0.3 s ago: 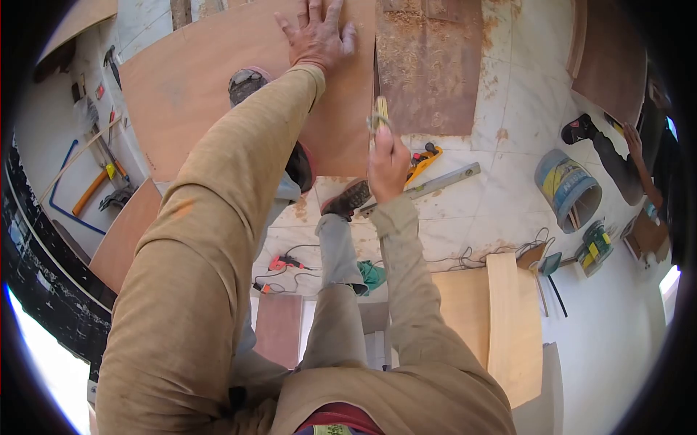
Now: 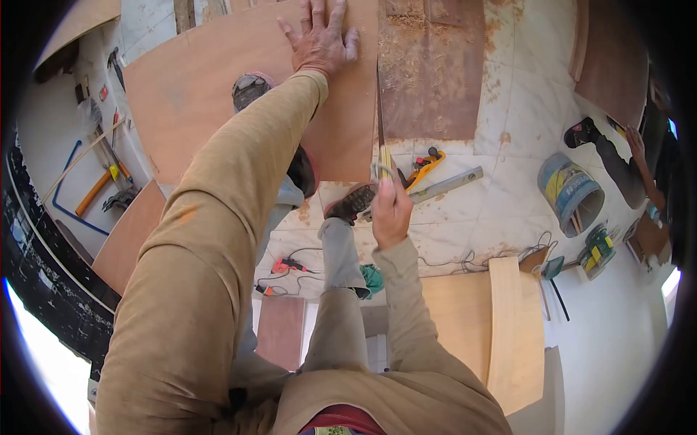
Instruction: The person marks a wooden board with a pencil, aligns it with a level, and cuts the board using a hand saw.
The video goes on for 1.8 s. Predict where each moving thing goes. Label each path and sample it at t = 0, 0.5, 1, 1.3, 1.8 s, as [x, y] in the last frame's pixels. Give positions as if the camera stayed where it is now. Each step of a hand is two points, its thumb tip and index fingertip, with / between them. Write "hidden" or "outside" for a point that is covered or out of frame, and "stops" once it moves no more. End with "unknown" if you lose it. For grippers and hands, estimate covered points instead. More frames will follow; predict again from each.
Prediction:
hand saw with yellowish handle: [384, 149] [385, 164] [384, 138] [383, 127] [382, 63]
right hand: [386, 160]/[381, 146] [387, 169]/[385, 149] [385, 151]/[379, 141] [384, 149]/[378, 137] [385, 89]/[369, 95]

